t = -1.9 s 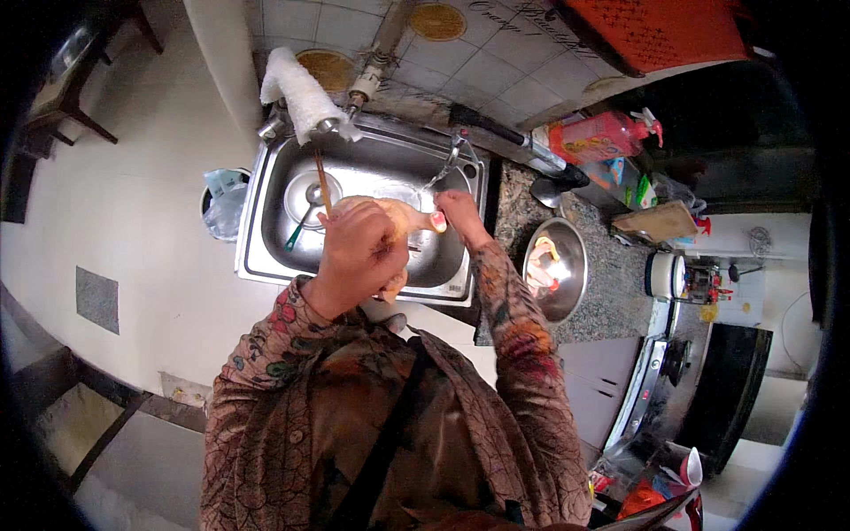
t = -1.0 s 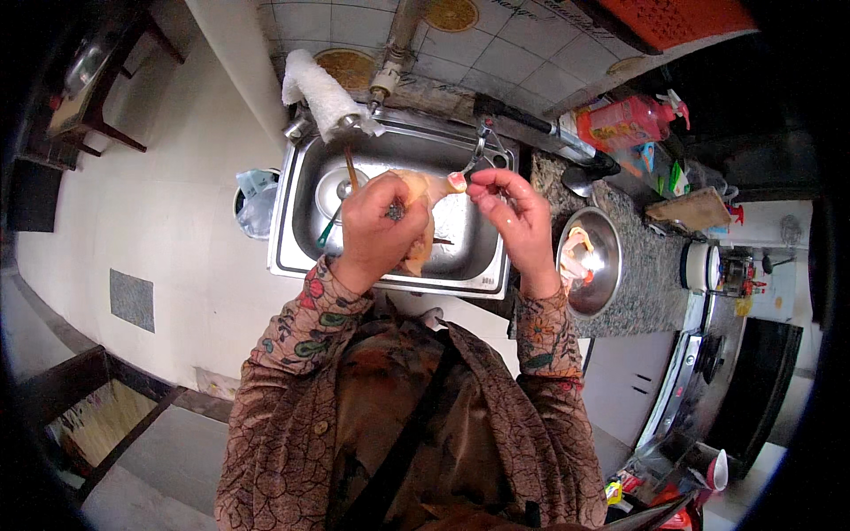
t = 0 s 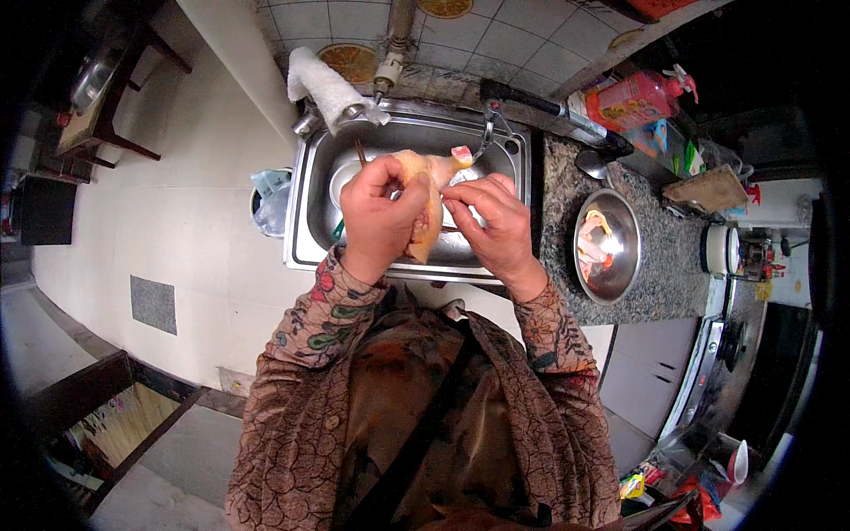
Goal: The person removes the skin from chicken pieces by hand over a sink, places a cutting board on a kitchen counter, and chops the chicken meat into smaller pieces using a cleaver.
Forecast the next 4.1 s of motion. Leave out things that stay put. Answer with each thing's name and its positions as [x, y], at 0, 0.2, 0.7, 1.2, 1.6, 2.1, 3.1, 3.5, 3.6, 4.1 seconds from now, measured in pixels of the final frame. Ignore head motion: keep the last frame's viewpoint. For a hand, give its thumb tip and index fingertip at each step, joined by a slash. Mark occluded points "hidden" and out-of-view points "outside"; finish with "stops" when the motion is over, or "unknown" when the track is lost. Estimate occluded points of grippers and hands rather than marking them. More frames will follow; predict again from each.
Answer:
large raw chicken piece: [428, 189] [430, 187] [435, 192] [438, 200] [440, 203] [444, 209] [459, 199] [458, 196] [459, 196] [471, 197]
left hand: [418, 177]/[410, 181] [422, 183]/[411, 183] [434, 194]/[419, 193] [446, 204]/[432, 200] [449, 215]/[436, 211] [451, 223]/[438, 224] [422, 180]/[465, 174] [426, 181]/[455, 167] [416, 175]/[453, 163] [460, 200]/[482, 191]
right hand: [452, 206]/[451, 194] [452, 208]/[452, 201] [494, 183]/[495, 168] [468, 189]/[468, 182] [469, 197]/[468, 186] [477, 198]/[491, 185] [517, 212]/[516, 202] [515, 214]/[526, 194] [518, 214]/[529, 197] [509, 223]/[518, 215]

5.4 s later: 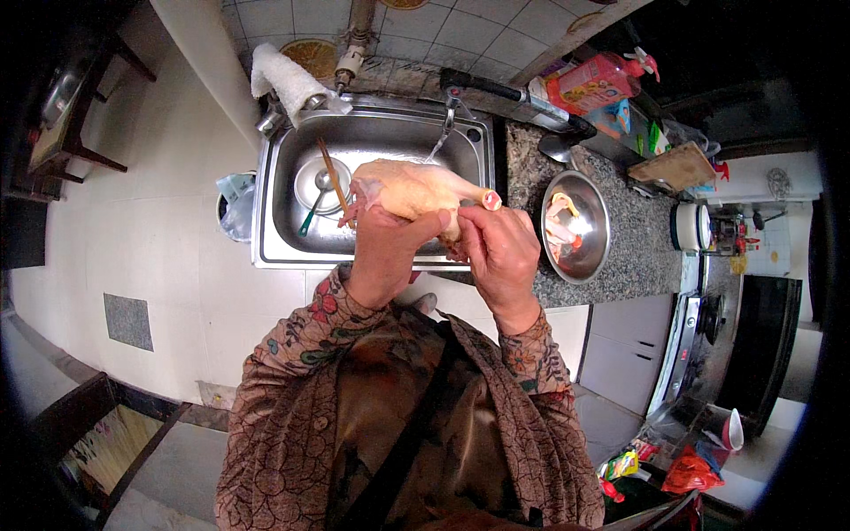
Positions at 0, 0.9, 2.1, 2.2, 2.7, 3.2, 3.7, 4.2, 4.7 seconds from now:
large raw chicken piece: [414, 191] [387, 182] [412, 190] [411, 190] [431, 201] [414, 190] [413, 182] [408, 194] [406, 200]
left hand: [444, 213]/[443, 193] [418, 206]/[418, 191] [426, 227]/[427, 197] [427, 233]/[427, 195] [436, 245]/[443, 215] [398, 197]/[410, 159] [390, 193]/[406, 153] [387, 203]/[402, 160] [388, 218]/[406, 168]
right hand: [466, 222]/[469, 212] [452, 163]/[449, 172] [436, 160]/[427, 141] [429, 179]/[418, 148] [435, 171]/[431, 164] [467, 137]/[463, 137] [457, 161]/[454, 153] [453, 164]/[451, 158] [455, 181]/[456, 175]

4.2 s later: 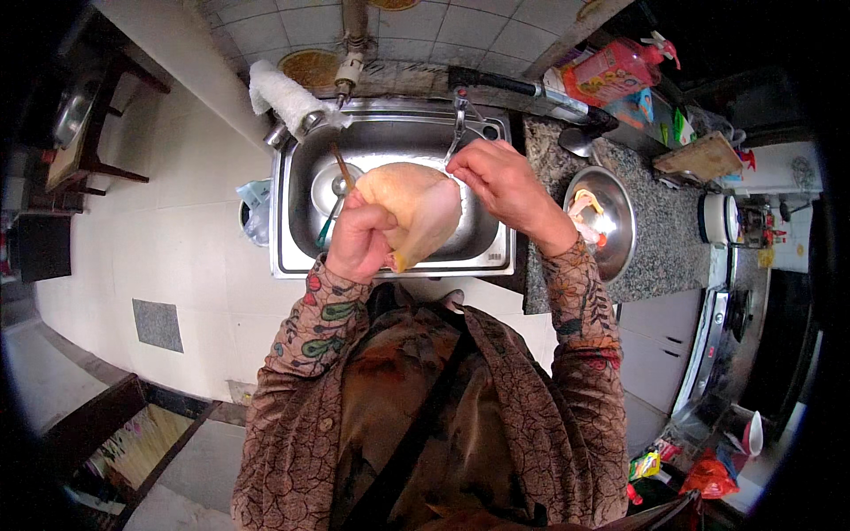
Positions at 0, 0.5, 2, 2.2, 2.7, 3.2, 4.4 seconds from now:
large raw chicken piece: [414, 208] [413, 214] [397, 204] [389, 200] [410, 198] [473, 213] [602, 230]
left hand: [392, 220]/[406, 174] [393, 237]/[410, 183] [346, 195]/[364, 174] [338, 198]/[357, 174] [356, 184]/[377, 163] [442, 233]/[464, 196] [423, 200]/[431, 209]
right hand: [459, 175]/[457, 168] [462, 193]/[463, 187] [444, 140]/[444, 136] [441, 156]/[427, 170] [474, 182]/[451, 176] [533, 219]/[520, 201] [550, 223]/[545, 222]

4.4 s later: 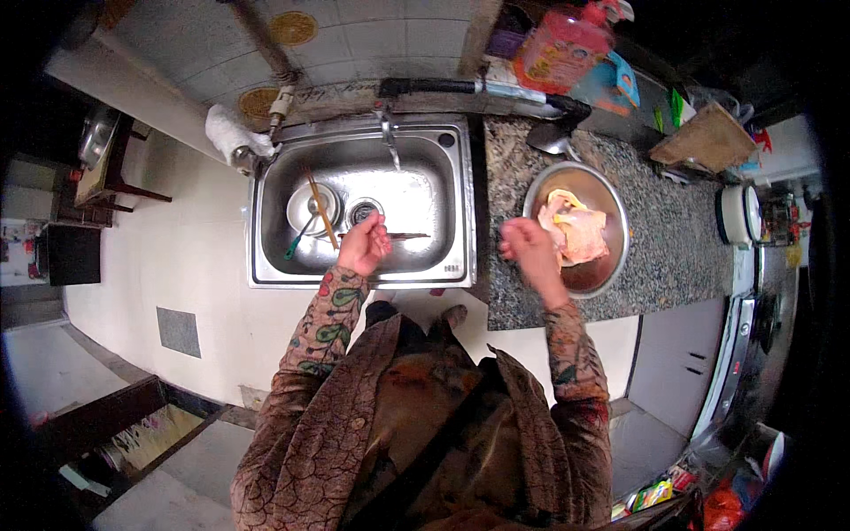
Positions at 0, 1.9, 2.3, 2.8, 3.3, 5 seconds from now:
left hand: [374, 214]/[382, 222] [359, 198]/[361, 179] [384, 205]/[387, 186] [511, 302]/[526, 294] [537, 334]/[552, 330] [679, 193]/[673, 181]
right hand: [506, 229]/[502, 229] [402, 245]/[413, 250] outside outside outside [719, 263]/[716, 259]

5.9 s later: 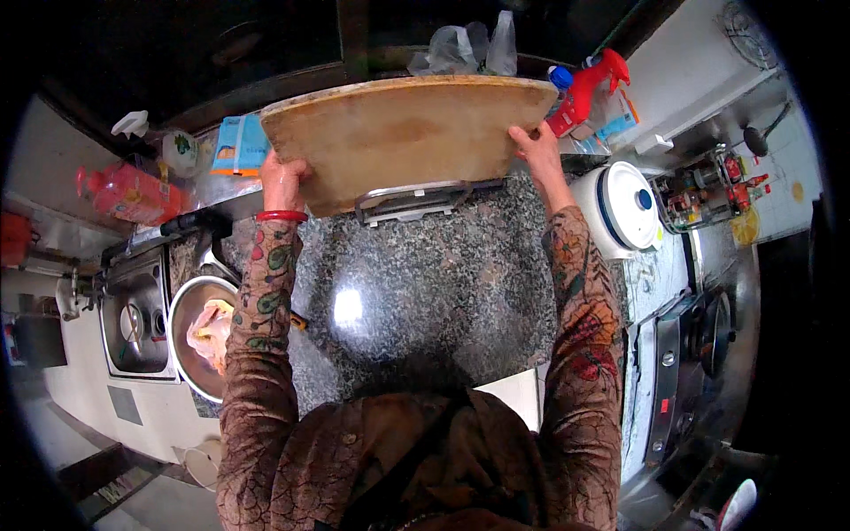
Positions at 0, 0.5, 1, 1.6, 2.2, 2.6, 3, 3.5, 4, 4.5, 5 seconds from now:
wooden cutting board: [409, 135] [409, 129] [414, 138] [479, 345] [493, 406] [448, 345] [430, 329] stops
white cooker lid with blue knob: [632, 204] [632, 204] [632, 204] [632, 204] [632, 204] [632, 204] [632, 204] [632, 204] [620, 195] [666, 238] [607, 300]
left hand: [306, 166]/[300, 137] [281, 159]/[277, 129] [278, 170]/[269, 145] [313, 390]/[304, 361] [415, 440]/[407, 437] [358, 394]/[366, 384] [351, 394]/[356, 383] [339, 392]/[345, 383] [344, 419]/[347, 420] [387, 413]/[373, 414] [455, 361]/[448, 356]
right hand: [511, 128]/[521, 118] [532, 123]/[539, 117] [542, 136]/[549, 127] [612, 288]/[609, 262] [589, 368]/[572, 349] [540, 330]/[535, 310] [511, 325]/[508, 311] [564, 301]/[558, 298] [624, 189]/[634, 175] [676, 237]/[679, 231] [607, 295]/[612, 292]

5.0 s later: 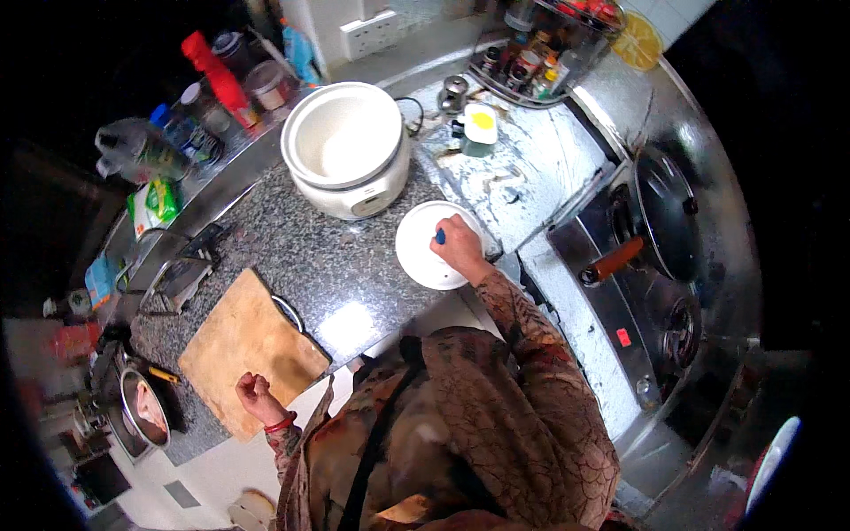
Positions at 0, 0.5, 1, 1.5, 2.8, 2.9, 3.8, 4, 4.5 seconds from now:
steel cleaver: hidden hidden hidden [679, 388] hidden hidden [543, 327] [436, 347] [350, 355]
left hand: [259, 379]/[250, 377] [264, 354]/[258, 349] [311, 286]/[307, 280] [409, 272]/[406, 266] [486, 339]/[484, 336] [480, 345]/[477, 343] [332, 411]/[330, 410] [334, 440]/[332, 441] [228, 453]/[224, 449]
right hand: [434, 239]/[440, 231] [420, 231]/[428, 224] [471, 314]/[478, 303] [666, 396]/[666, 395] [677, 378]/[677, 374] [654, 380]/[652, 376] [591, 372]/[583, 357] [491, 382]/[484, 370] [402, 399]/[399, 387]

